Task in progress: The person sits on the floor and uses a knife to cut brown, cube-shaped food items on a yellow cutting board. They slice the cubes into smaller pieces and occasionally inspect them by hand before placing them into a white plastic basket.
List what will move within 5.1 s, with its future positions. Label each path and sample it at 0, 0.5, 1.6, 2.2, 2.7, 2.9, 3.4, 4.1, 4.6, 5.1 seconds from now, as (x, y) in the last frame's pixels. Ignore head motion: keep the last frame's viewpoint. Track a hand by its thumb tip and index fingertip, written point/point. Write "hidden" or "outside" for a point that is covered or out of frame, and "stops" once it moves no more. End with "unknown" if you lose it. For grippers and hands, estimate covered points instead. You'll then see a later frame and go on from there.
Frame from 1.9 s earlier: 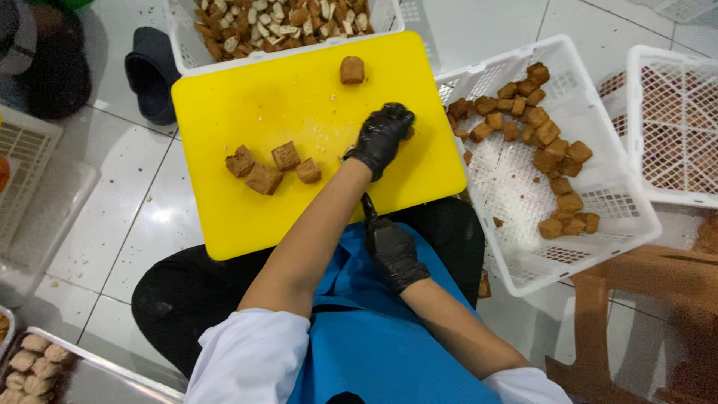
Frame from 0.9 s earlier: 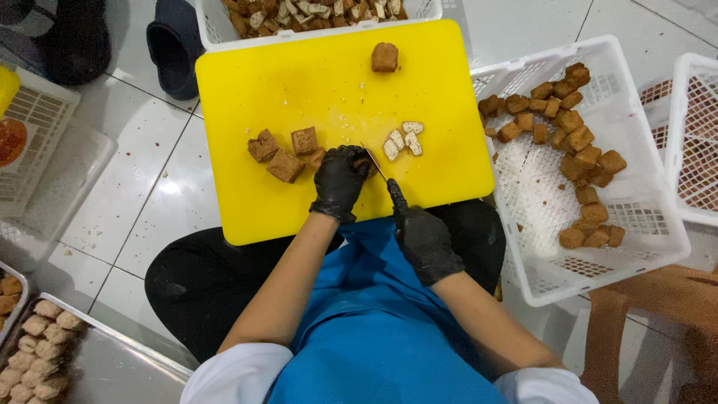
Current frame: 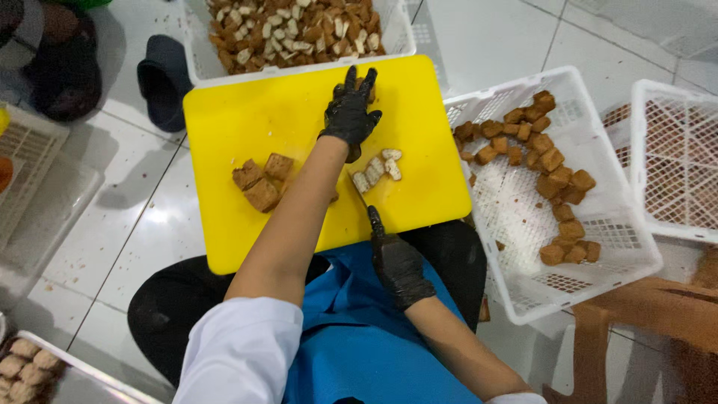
small steel knife: (368, 208) (383, 196) (368, 208) (405, 143) (394, 159) stops
brown fried tofu cube: (366, 92) (339, 167) (341, 171) (287, 195) (284, 201) (285, 203) (281, 204) (288, 204) (297, 204) (304, 207)
bunch of white tofu slices: (378, 169) (378, 169) (378, 169) (380, 164) (407, 138) (421, 125) hidden hidden hidden hidden
left hand: (372, 118)/(370, 75) (330, 170)/(342, 146) (345, 186)/(342, 160) (293, 205)/(277, 190) (298, 208)/(281, 191) (299, 210)/(285, 192) (293, 209)/(281, 192) (278, 206)/(293, 187) (284, 195)/(303, 182) (305, 204)/(316, 185)
right hand: (381, 246)/(377, 209) (385, 230)/(384, 200) (380, 248)/(381, 208) (387, 166)/(399, 143) (359, 165)/(362, 162) (407, 123)/(415, 114) (312, 28)/outside (293, 219)/(291, 199) (306, 216)/(309, 197) (312, 215)/(309, 200)

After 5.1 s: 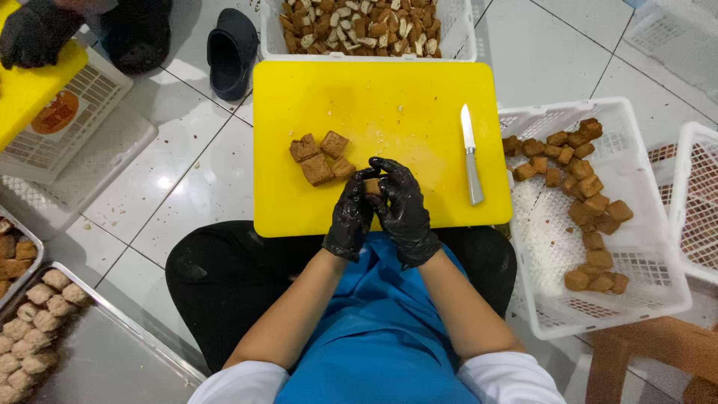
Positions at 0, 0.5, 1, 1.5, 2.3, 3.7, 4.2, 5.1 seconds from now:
brown fried tofu cube: (371, 186) (377, 180) (423, 148) (435, 148) stops
large brown fried tofu cube: (317, 169) (317, 169) (319, 177) (353, 200) (357, 197) (407, 156) (394, 149) (394, 149)
small brown fried tofu cube: (343, 168) (343, 168) (343, 168) (343, 168) (343, 168) (347, 170) (360, 196) (406, 170)
left hand: (362, 188)/(373, 173) (362, 179)/(379, 176) (330, 186)/(316, 161) (344, 194)/(356, 179) (336, 186)/(355, 177) (351, 182)/(336, 154) (354, 189)/(368, 180) (364, 193)/(353, 163)
right hand: (371, 197)/(373, 183) (381, 189)/(381, 174) (387, 177)/(398, 149) (348, 218)/(356, 194) (354, 217)/(361, 188) (403, 173)/(415, 149) (354, 208)/(357, 194) (400, 182)/(403, 169)

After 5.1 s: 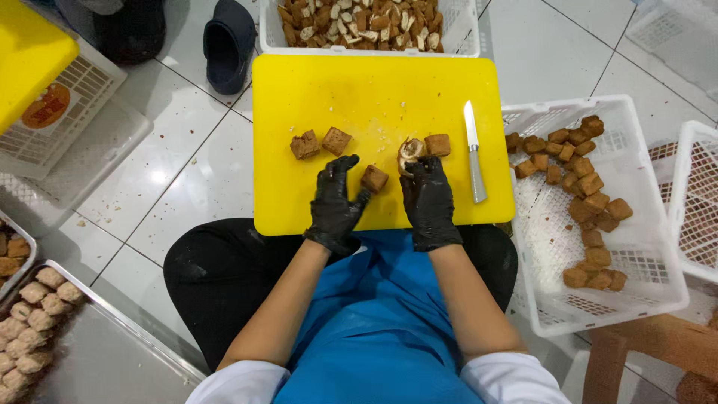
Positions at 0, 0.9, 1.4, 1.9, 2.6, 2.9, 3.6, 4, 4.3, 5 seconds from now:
brown fried tofu cube: (374, 178) (361, 188) (366, 192) (385, 182) hidden hidden hidden (356, 192) stops
small brown fried tofu cube: (408, 167) (391, 164) (380, 162) (380, 162) (380, 162) (380, 162) (380, 162) (380, 162) hidden hidden
rough brown fried tofu cube: (305, 145) (305, 145) (305, 145) (307, 144) (360, 193) (361, 194) (381, 177) (398, 170) (412, 164) (412, 164)
brown fried tofu cube: (335, 140) (335, 140) (335, 140) (335, 140) (335, 140) (335, 140) (335, 140) (342, 149) (358, 187) (359, 184)
left hand: (366, 190)/(356, 159) (344, 178)/(360, 173) (352, 183)/(367, 173) (328, 160)/(307, 141) (354, 190)/(364, 179) (352, 188)/(366, 181) (358, 173)/(361, 159) (346, 153)/(343, 140) (350, 178)/(366, 180) (343, 179)/(359, 170)
right hand: (402, 178)/(405, 165) (364, 209)/(371, 188) (366, 207)/(366, 186) (375, 197)/(382, 183) (354, 206)/(355, 186) (359, 211)/(360, 187) (384, 192)/(389, 171) (391, 185)/(404, 157) (355, 208)/(358, 182) (365, 203)/(367, 179)

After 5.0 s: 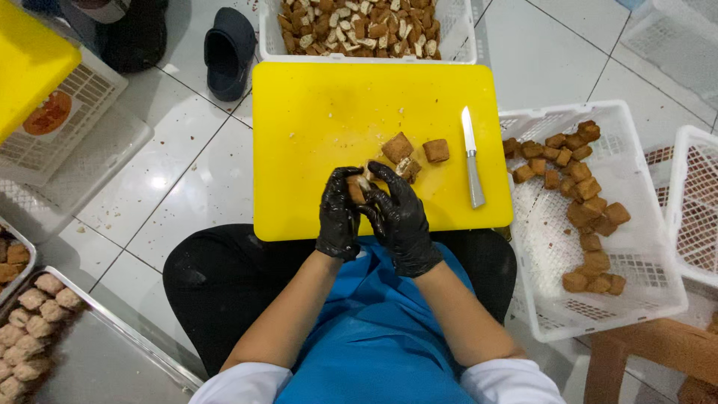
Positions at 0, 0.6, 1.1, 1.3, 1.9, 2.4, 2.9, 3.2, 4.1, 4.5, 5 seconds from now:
large brown fried tofu cube: (397, 148) (397, 148) (399, 149) (371, 140) hidden hidden hidden hidden hidden hidden hidden
brown fried tofu cube: (358, 189) (362, 189) (380, 171) hidden hidden hidden hidden hidden hidden hidden hidden
handful of opened tofu cubes: hidden hidden hidden (378, 160) (369, 142) (136, 239) hidden hidden hidden hidden hidden
left hand: (342, 183)/(358, 175) (348, 185)/(365, 180) (386, 214)/(361, 153) (395, 201)/(393, 147) (378, 152)/(378, 139) (150, 244)/(137, 237) outside (189, 161)/(142, 142) (340, 149)/(334, 133) (342, 148)/(337, 133) (342, 147)/(340, 129)
right hand: (364, 207)/(366, 183) (369, 205)/(365, 184) (416, 157)/(433, 134) (392, 167)/(397, 146) (412, 163)/(407, 151) (408, 170)/(405, 158) (399, 169)/(396, 161) (405, 175)/(405, 158) (584, 211)/(598, 208) (566, 179)/(564, 184) (497, 173)/(503, 144)

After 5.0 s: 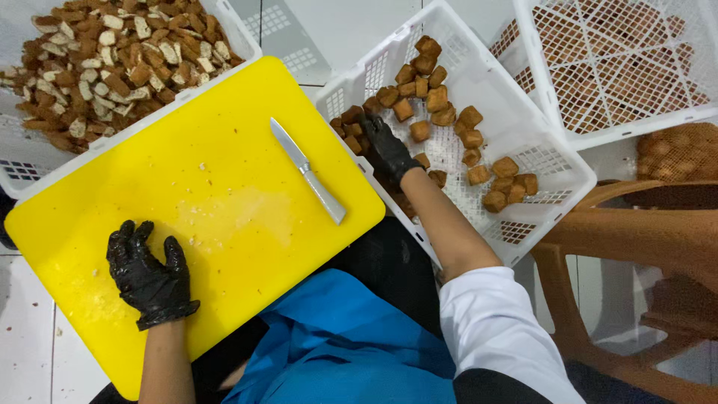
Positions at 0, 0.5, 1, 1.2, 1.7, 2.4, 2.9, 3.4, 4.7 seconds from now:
handful of brown tofu cubes: hidden (359, 122) (369, 131) (280, 199) (267, 202) stops
left hand: (170, 246)/(151, 232) (173, 241)/(152, 229) (173, 244)/(151, 229) (174, 246)/(152, 233) (167, 246)/(155, 236) (164, 251)/(150, 240) (164, 252)/(152, 243) (162, 244)/(152, 237) (156, 245)/(151, 239)
right hand: (369, 149)/(359, 118) (370, 148)/(346, 132) (364, 152)/(366, 119) (275, 204)/(272, 188) (362, 137)/(372, 101) (394, 175)/(389, 174) (235, 171)/(208, 142) (414, 163)/(420, 128) (225, 310)/(189, 281)

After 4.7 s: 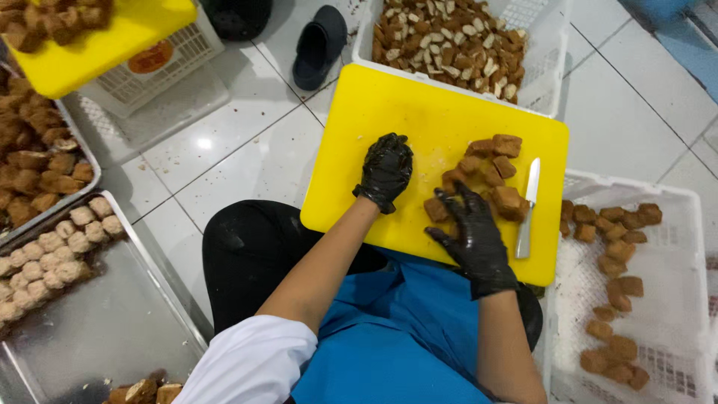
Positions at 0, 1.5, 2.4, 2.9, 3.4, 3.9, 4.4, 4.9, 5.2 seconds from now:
small steel knife: (528, 206) (429, 245) (426, 226) (429, 240) (452, 219) (544, 234) (428, 254) (432, 240) (426, 227)
brown fried tofu cube: hidden (417, 221) (421, 214) (396, 191) (430, 243) (393, 181) stops
brown fried tofu cube: hidden (470, 243) (470, 243) (470, 243) (470, 243) (470, 243) (408, 209) (413, 215) (413, 216)
left hand: (406, 155)/(406, 150) (421, 220)/(425, 205) (422, 215)/(426, 204) (392, 189)/(394, 179) (429, 259)/(436, 229) (441, 219)/(446, 186) (415, 221)/(414, 197) (420, 219)/(419, 202) (419, 219)/(421, 206)
right hand: (434, 228)/(441, 192) (434, 289)/(445, 248) (425, 272)/(436, 229) (429, 280)/(441, 242) (436, 244)/(444, 230) (525, 249)/(535, 231) (438, 284)/(446, 256) (436, 278)/(445, 243) (428, 273)/(437, 231)

